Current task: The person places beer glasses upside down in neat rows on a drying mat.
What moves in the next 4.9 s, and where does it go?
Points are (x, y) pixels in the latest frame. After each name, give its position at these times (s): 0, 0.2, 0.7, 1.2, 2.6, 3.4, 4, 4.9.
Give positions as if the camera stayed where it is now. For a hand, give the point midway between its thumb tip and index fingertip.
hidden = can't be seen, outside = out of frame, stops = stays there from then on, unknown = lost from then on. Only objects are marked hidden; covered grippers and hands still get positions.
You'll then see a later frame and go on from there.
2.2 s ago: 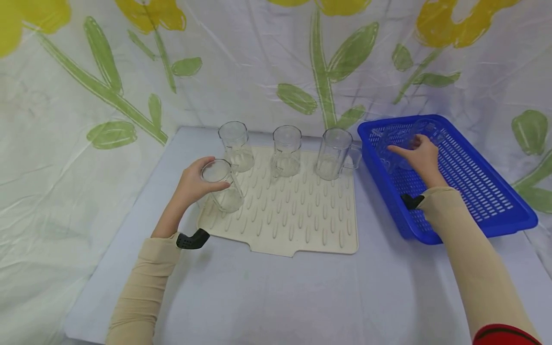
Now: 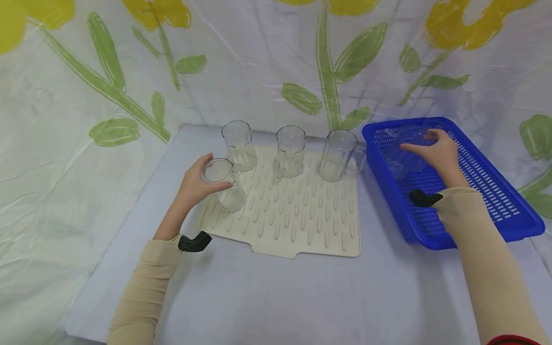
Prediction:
clear glass beer mug: (405, 153) (409, 152) (420, 150) (424, 151) (370, 184) (342, 205) (337, 203) (324, 202)
left hand: (217, 168) (217, 169) (217, 171) (217, 171) (220, 170) (218, 164) (226, 169) (299, 220)
right hand: (414, 137) (418, 136) (431, 131) (439, 130) (386, 165) (356, 187) (352, 186) (345, 187)

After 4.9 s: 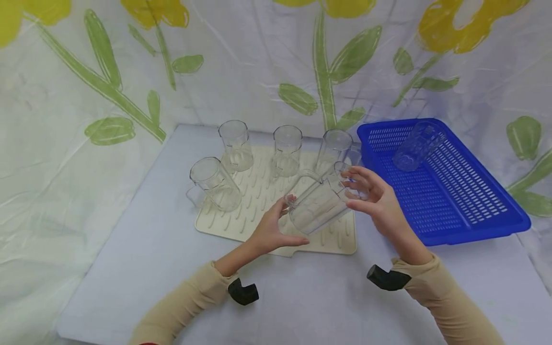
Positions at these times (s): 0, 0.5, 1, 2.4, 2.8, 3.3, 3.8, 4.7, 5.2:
clear glass beer mug: (322, 200) (321, 200) (319, 200) (309, 199) (303, 198) (301, 198) (303, 199) (289, 191) (284, 190)
left hand: (297, 218) (300, 218) (294, 218) (275, 193) (279, 184) (292, 183) (300, 190) (287, 176) (281, 174)
right hand: (342, 185) (342, 184) (344, 187) (334, 206) (319, 214) (308, 216) (300, 220) unknown

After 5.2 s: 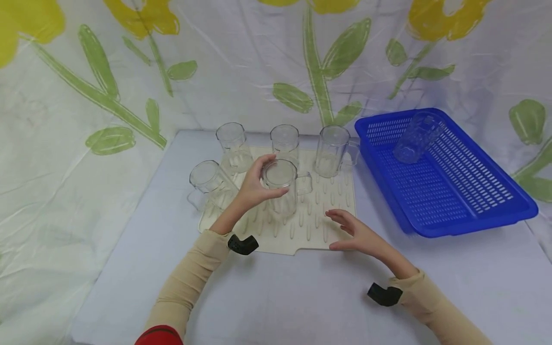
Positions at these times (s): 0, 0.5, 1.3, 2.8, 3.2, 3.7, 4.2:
right hand: (325, 228) (327, 229) (336, 214) (457, 108) (462, 97) (466, 90) (446, 106)

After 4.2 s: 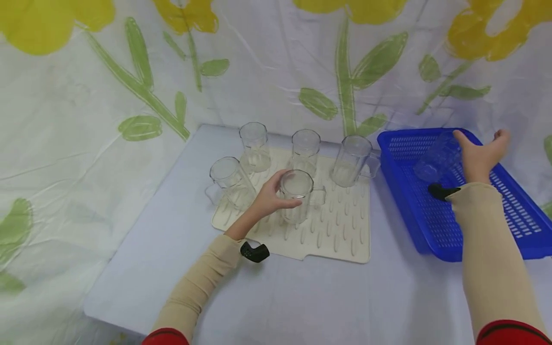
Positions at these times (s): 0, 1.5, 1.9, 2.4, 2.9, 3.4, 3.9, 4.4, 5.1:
clear glass beer mug: (439, 158) (440, 157) (439, 156) (447, 152) (445, 151) (452, 154) (455, 157) (453, 160) (429, 171)
right hand: (477, 126) (453, 141) (451, 141) (462, 136) (464, 133) (467, 135) (476, 140) (474, 144) (451, 157)

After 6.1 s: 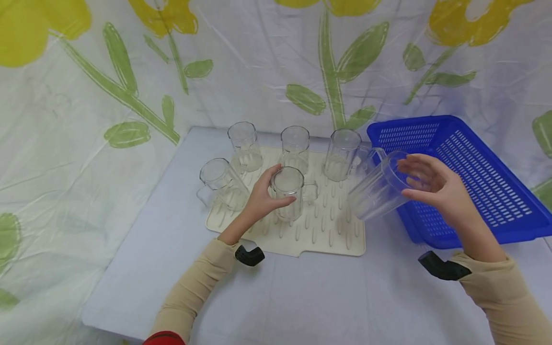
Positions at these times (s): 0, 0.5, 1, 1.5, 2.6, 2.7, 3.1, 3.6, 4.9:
clear glass beer mug: (384, 187) (362, 203) (355, 207) (349, 208) (349, 210) (350, 211) (351, 212) (348, 209) (350, 198)
left hand: (284, 181) (284, 181) (281, 180) (293, 209) (312, 219) (313, 219) (310, 212) (318, 195) (350, 186)
right hand: (401, 174) (381, 192) (380, 198) (380, 199) (377, 203) (378, 205) (376, 209) (371, 223) (345, 214)

